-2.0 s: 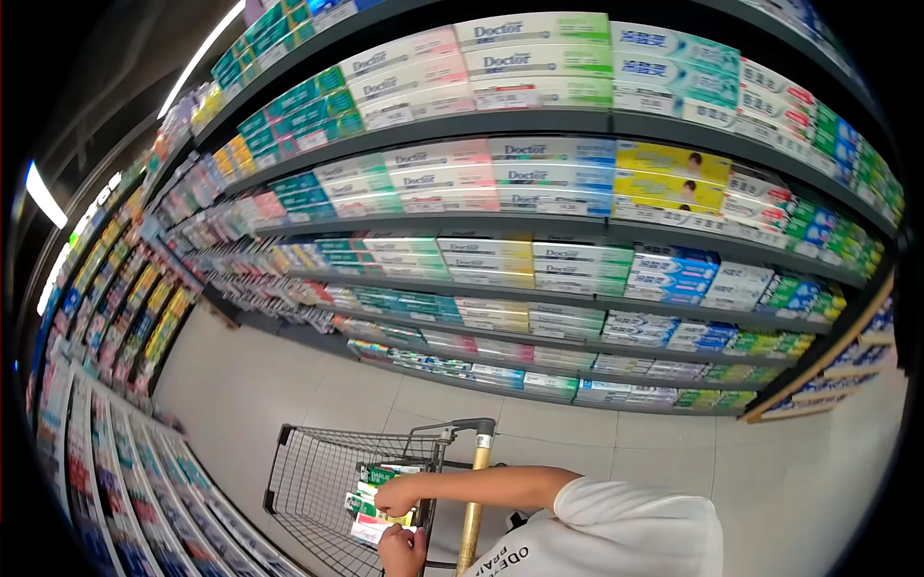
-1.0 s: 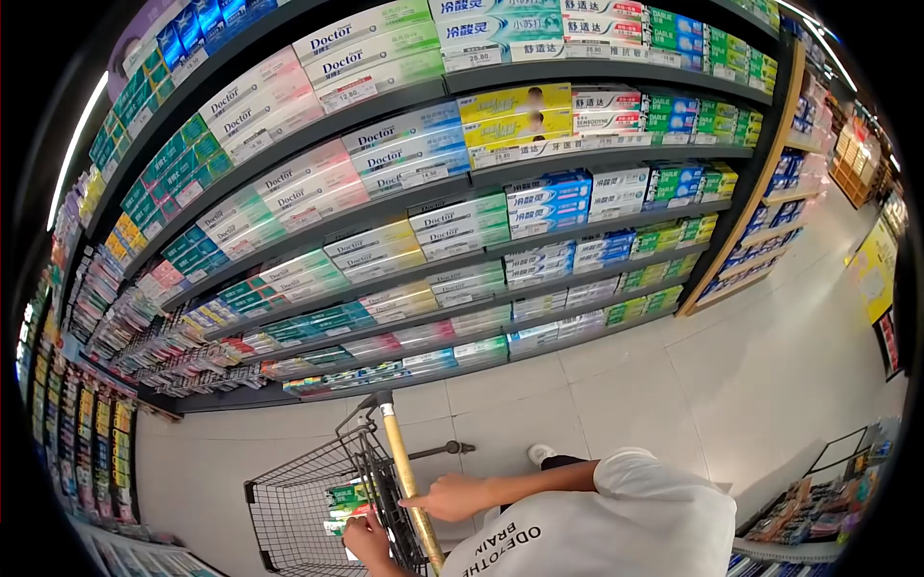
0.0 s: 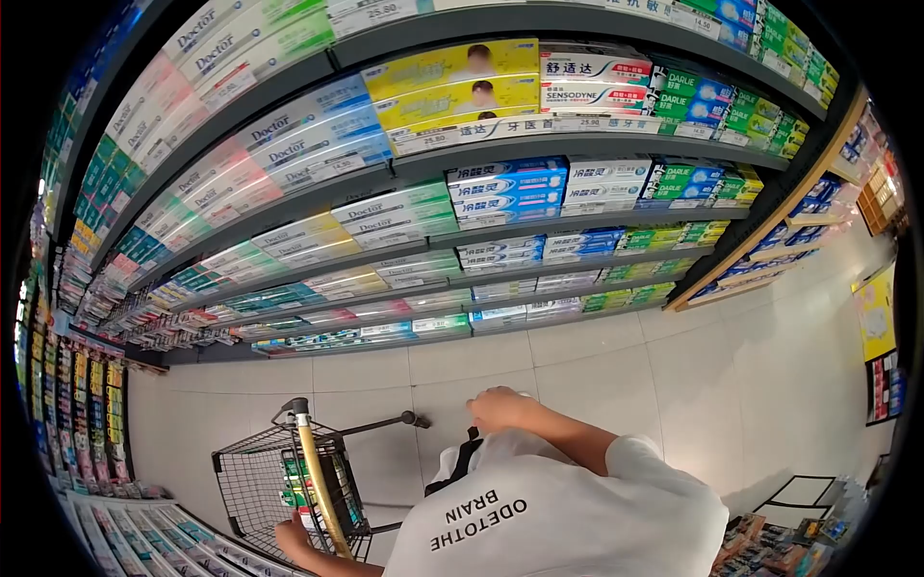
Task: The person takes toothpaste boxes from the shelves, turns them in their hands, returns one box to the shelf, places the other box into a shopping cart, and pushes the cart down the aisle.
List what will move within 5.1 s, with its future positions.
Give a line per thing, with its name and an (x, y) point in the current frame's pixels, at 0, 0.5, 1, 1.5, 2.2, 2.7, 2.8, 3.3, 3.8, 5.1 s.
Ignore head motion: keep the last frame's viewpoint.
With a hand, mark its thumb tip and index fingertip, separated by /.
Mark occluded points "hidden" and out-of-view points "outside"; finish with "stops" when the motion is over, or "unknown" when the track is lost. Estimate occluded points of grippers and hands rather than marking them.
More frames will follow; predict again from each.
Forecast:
left hand: (294, 510)/(296, 528) (289, 493)/(283, 508) (445, 403)/(436, 390) (464, 406)/(473, 400) (439, 390)/(458, 341) (547, 240)/(720, 284) (620, 289)/(711, 343) (573, 323)/(605, 349) (659, 434)/(634, 457) (476, 192)/(467, 179)
right hand: (478, 424)/(481, 416) (524, 388)/(527, 380) (520, 381)/(523, 373) (504, 386)/(504, 379) (502, 376)/(500, 370) (509, 378)/(510, 372) (510, 377)/(511, 371) (513, 371)/(512, 366) (518, 354)/(517, 351) (548, 186)/(555, 167)

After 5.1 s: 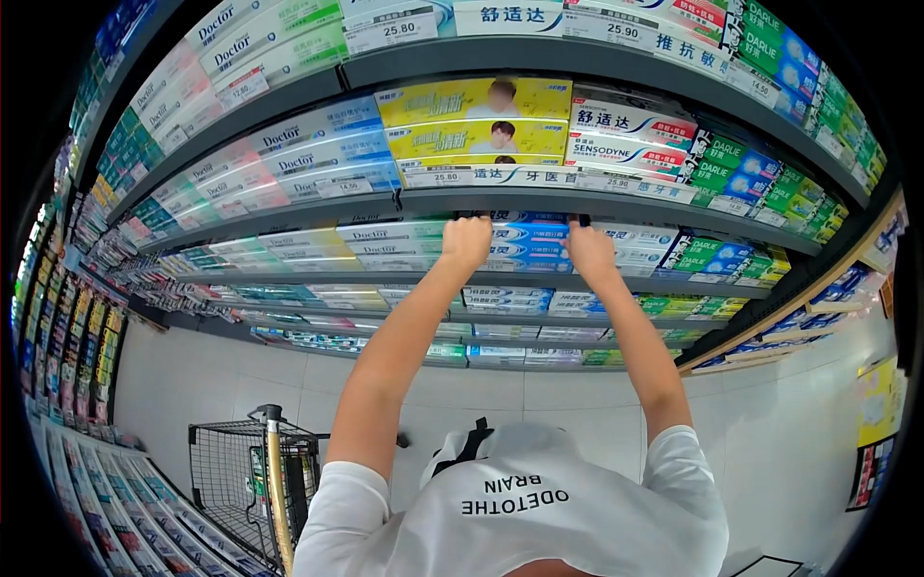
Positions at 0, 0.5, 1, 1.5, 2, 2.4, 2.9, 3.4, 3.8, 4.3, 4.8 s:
blue and white toothpaste box: (525, 225) (520, 232) (530, 339) (482, 408) (479, 401) (494, 398) (500, 397) (512, 387) (505, 396) (490, 398) (487, 391)
left hand: (485, 237)/(478, 222) (477, 241)/(475, 218) (473, 350)/(461, 320) (414, 434)/(408, 395) (401, 415)/(413, 405) (422, 417)/(429, 409) (422, 409)/(432, 407) (430, 407)/(444, 403) (409, 412)/(434, 396) (404, 405)/(417, 395) (406, 402)/(417, 395)
right hand: (563, 242)/(574, 224) (572, 252)/(581, 226) (592, 350)/(604, 321) (559, 389)/(542, 359) (556, 359)/(540, 355) (580, 345)/(557, 353) (574, 367)/(558, 378) (593, 373)/(579, 362) (573, 413)/(573, 362) (554, 400)/(556, 353) (588, 401)/(558, 387)

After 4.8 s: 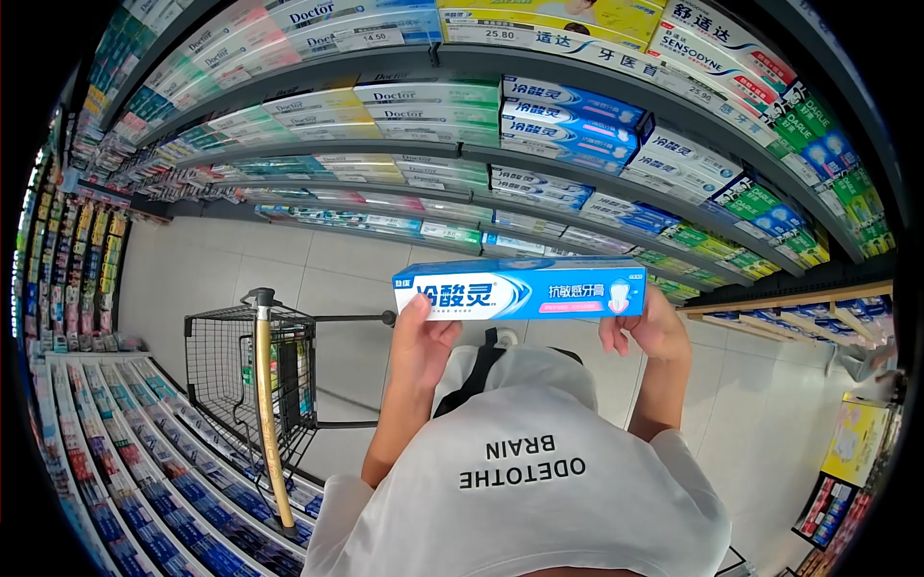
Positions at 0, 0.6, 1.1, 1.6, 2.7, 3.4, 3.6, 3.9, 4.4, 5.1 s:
blue and white toothpaste box: (521, 291) (530, 289) (550, 282) (561, 319) (553, 296) (556, 296) (558, 297) (558, 293) stops
left hand: (420, 293)/(434, 284) (431, 299)/(444, 282) (424, 278)/(462, 285) (459, 322)/(477, 313) (478, 311)/(479, 291) (470, 307)/(476, 286) (470, 307)/(477, 285) (477, 316)/(477, 289) (492, 321)/(486, 289) (489, 319)/(479, 285)
right hand: (645, 331)/(606, 302) (633, 297)/(612, 297) (646, 298)/(628, 287) (641, 361)/(642, 293) (638, 334)/(622, 298) (664, 328)/(632, 286) (667, 329)/(632, 285) (672, 322)/(631, 284) (669, 319)/(628, 285) (657, 312)/(623, 288)

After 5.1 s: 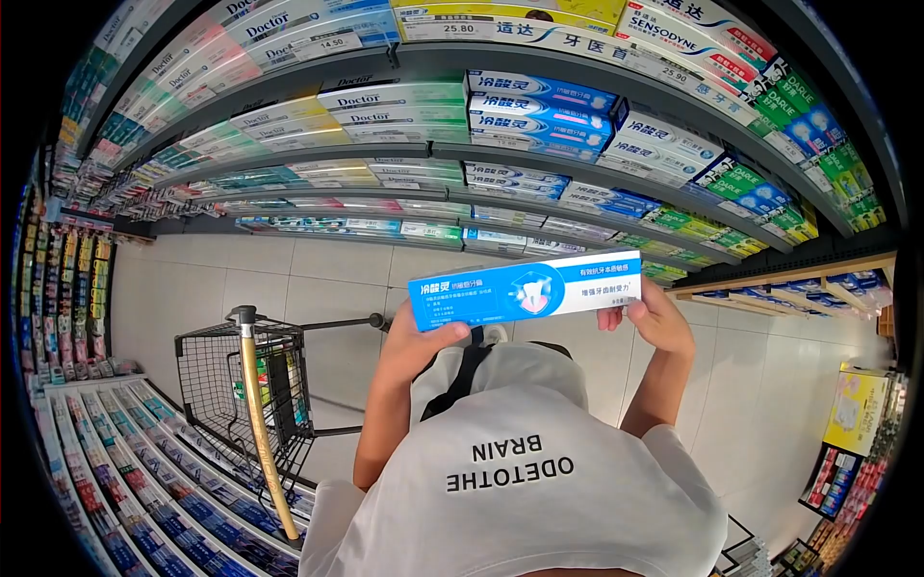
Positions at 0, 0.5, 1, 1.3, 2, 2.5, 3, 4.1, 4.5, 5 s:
left hand: (463, 325)/(452, 290) (476, 332)/(451, 290) (482, 331)/(459, 287) (483, 330)/(460, 288) (484, 329)/(461, 293) (485, 333)/(462, 297) (486, 341)/(460, 299) stops
right hand: (637, 308)/(602, 283) (627, 299)/(593, 296) (608, 297)/(593, 300) stops

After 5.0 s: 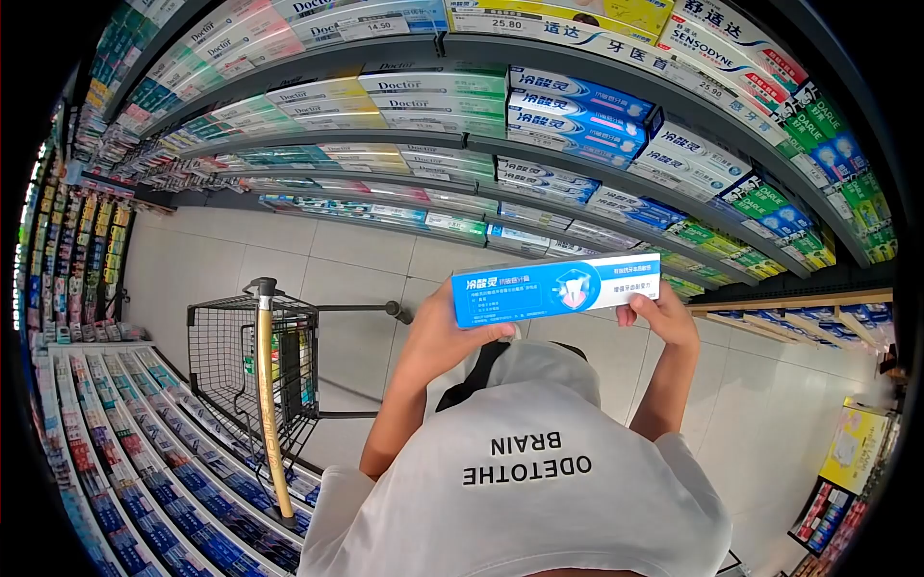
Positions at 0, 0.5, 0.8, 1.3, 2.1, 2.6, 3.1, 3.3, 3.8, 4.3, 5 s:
left hand: (511, 330)/(490, 292) (514, 334)/(487, 286) (511, 328)/(488, 276) (498, 308)/(480, 265) (518, 321)/(498, 279) (520, 322)/(497, 279) (520, 321)/(495, 281) (519, 320)/(495, 284) stops
right hand: (634, 299)/(620, 300) (633, 306)/(627, 278) (632, 320)/(641, 272) (627, 317)/(644, 267) (653, 283)/(641, 279) (648, 279)/(637, 278) (643, 276)/(631, 282) stops

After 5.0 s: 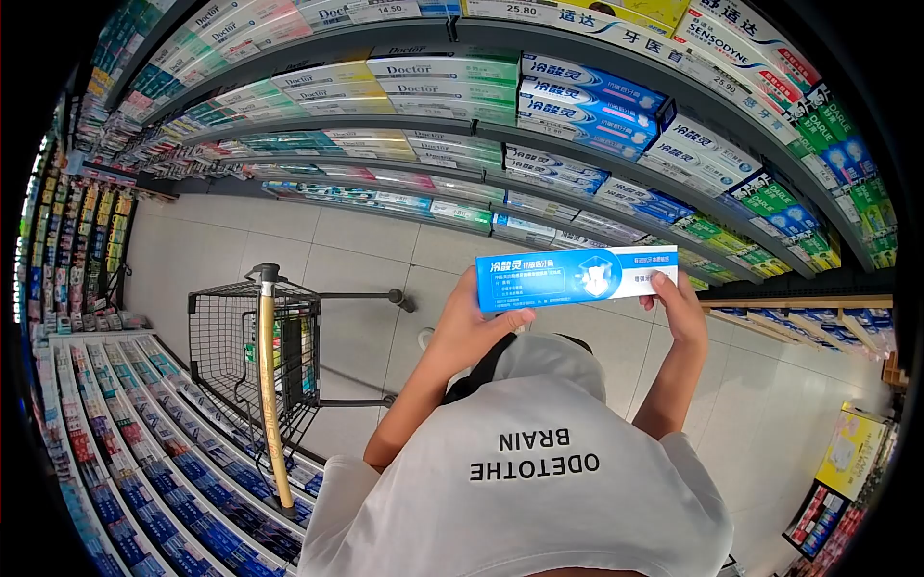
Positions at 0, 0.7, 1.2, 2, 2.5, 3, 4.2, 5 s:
blue and white toothpaste box: (579, 278) (576, 279) (575, 278) (378, 294) (241, 357) (219, 378) (221, 373) (218, 388)
left hand: (533, 314)/(512, 275) (534, 315)/(507, 274) (533, 314)/(506, 273) (351, 362)/(330, 339) (245, 415)/(226, 406) (222, 428)/(222, 424) (225, 418)/(221, 412) (221, 432)/(218, 426)
right hand: (656, 272)/(643, 276) (652, 273)/(639, 271) (650, 271)/(637, 272) (439, 213)/(446, 228) (242, 276)/(267, 278) (207, 305)/(229, 308) (211, 309)/(233, 311) (213, 334)/(227, 322)

